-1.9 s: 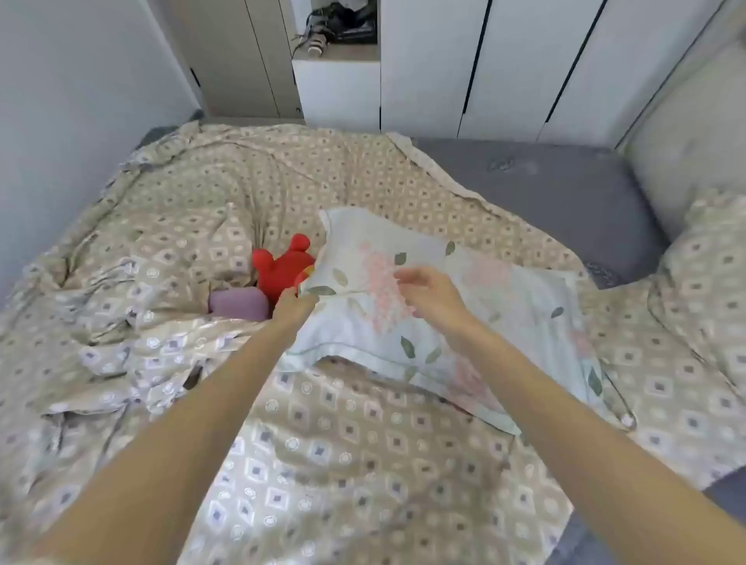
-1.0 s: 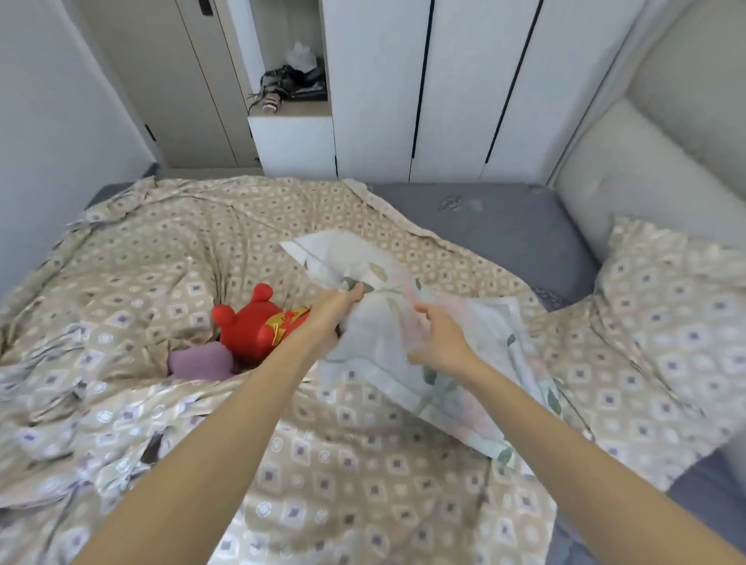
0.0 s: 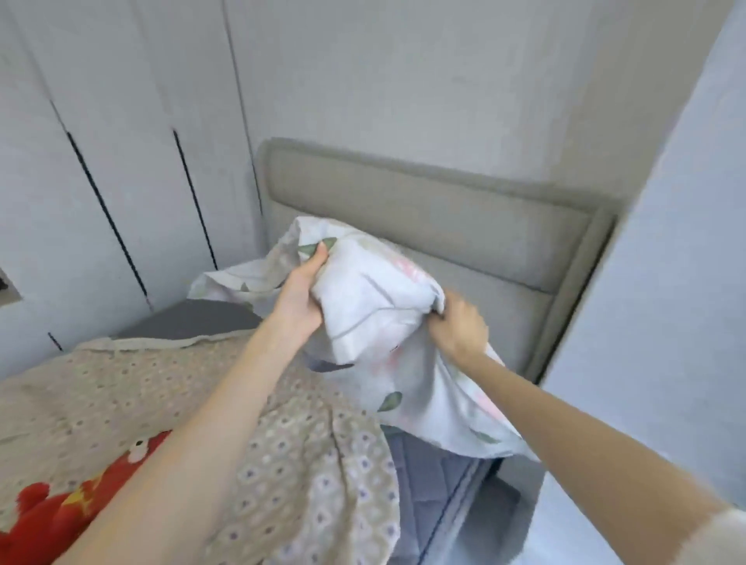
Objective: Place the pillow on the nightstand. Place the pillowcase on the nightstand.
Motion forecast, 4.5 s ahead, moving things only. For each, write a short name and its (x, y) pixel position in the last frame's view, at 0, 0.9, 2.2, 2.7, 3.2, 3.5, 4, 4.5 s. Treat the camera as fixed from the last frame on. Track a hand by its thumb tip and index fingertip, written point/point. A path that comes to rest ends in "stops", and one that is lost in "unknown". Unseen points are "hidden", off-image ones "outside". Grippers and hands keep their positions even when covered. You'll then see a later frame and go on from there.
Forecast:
white floral pillow: (379, 332) (685, 450) outside outside outside outside (541, 518) (541, 518)
left hand: (334, 245)/(351, 246) (647, 326)/(645, 334) (571, 488)/(574, 462) (571, 450)/(585, 440) (610, 456)/(608, 445) (606, 410)/(608, 404) (511, 356)/(510, 349) (386, 337)/(383, 330)
right hand: (439, 314)/(438, 305) outside (667, 549)/(664, 506) (699, 537)/(678, 522) (702, 516)/(684, 497) (687, 445)/(667, 435) (579, 372)/(562, 366) (446, 345)/(440, 345)

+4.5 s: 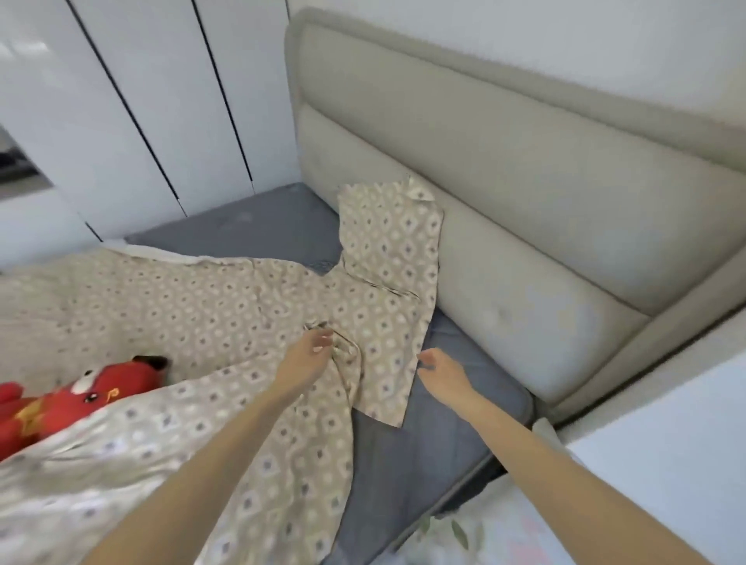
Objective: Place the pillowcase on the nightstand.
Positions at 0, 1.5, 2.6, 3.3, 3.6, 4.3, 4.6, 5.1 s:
beige diamond-patterned pillow: (387, 285) (374, 271) (500, 441) outside outside outside outside outside
left hand: (327, 343)/(333, 328) (333, 284)/(339, 276) (433, 342)/(457, 277) outside outside outside outside (412, 474)/(420, 461)
right hand: (424, 367)/(421, 360) (370, 307)/(382, 302) (546, 439)/(531, 388) outside outside outside outside (541, 501)/(517, 478)

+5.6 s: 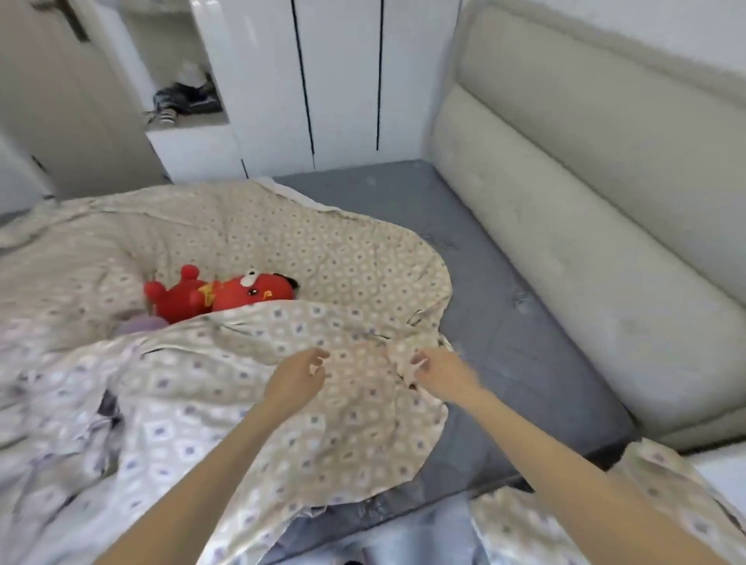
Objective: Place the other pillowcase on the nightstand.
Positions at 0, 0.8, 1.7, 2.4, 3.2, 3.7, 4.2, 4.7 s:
crumpled beige patterned cover: (52, 361) (52, 361) outside outside outside outside outside outside
left hand: (320, 364)/(328, 351) (103, 431)/(100, 414) outside (12, 338)/outside outside outside outside outside
right hand: (423, 368)/(409, 361) (201, 345)/(193, 340) (81, 358)/(87, 354) outside outside/(14, 199) outside outside outside

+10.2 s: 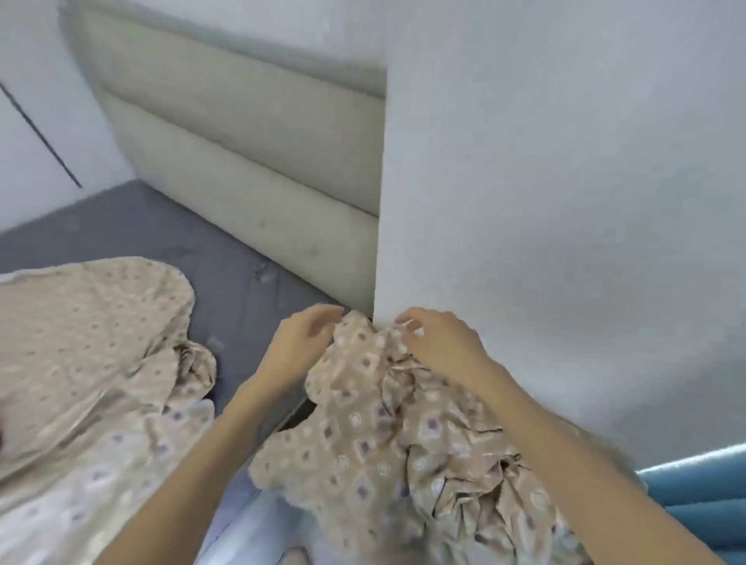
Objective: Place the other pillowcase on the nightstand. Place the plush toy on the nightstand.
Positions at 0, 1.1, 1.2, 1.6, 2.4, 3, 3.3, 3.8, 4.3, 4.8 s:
large beige patterned bed sheet: (93, 384) (93, 384) (93, 384) (93, 384) outside outside outside outside outside outside
left hand: (331, 322)/(347, 309) outside outside outside outside outside outside outside outside outside
right hand: (407, 333)/(393, 321) outside outside outside outside outside outside outside outside outside

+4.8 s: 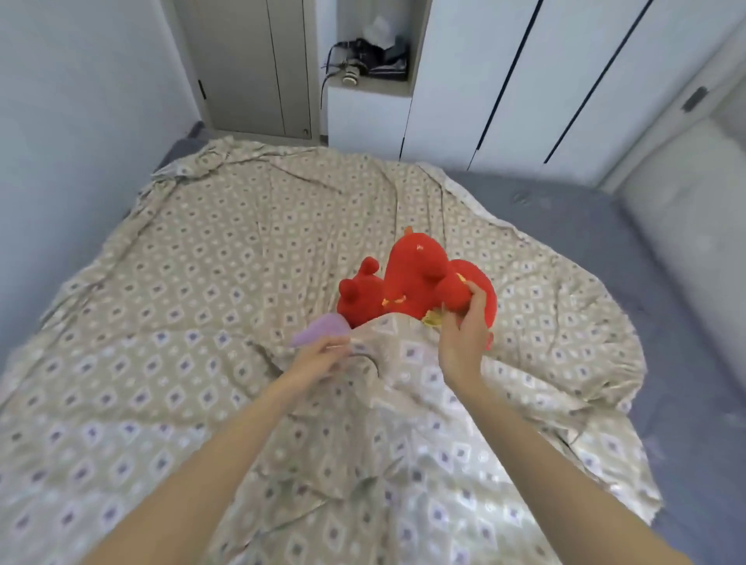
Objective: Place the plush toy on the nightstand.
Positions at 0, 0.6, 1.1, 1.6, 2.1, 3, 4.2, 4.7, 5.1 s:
red deer plush with yellow scarf: (422, 285) (408, 262) (370, 269) (290, 296) (270, 312) (304, 284) (328, 297) (356, 287) (429, 299)
purple plush toy: (323, 331) (323, 331) (323, 331) (323, 331) (334, 305) (347, 275) (364, 296) (413, 261) (550, 279)
red dog plush with black ears: (472, 294) (472, 294) (472, 294) (472, 294) (472, 294) (472, 294) (408, 284) (452, 292) (570, 378)
large beige patterned bed sheet: (338, 367) (343, 374) (329, 380) stops
left hand: (347, 346)/(353, 340) (369, 373)/(369, 375) (310, 291)/(367, 330) (259, 284)/(262, 286) (256, 296)/(227, 299) (289, 267)/(263, 257) (318, 283)/(292, 266) (348, 264)/(315, 246) (429, 268)/(393, 235)
right hand: (452, 304)/(456, 279) (439, 254)/(453, 253) (418, 266)/(421, 270) (370, 351)/(360, 345) (322, 355)/(321, 352) (350, 305)/(370, 294) (364, 337)/(375, 328) (401, 298)/(422, 293) (502, 305)/(535, 295)

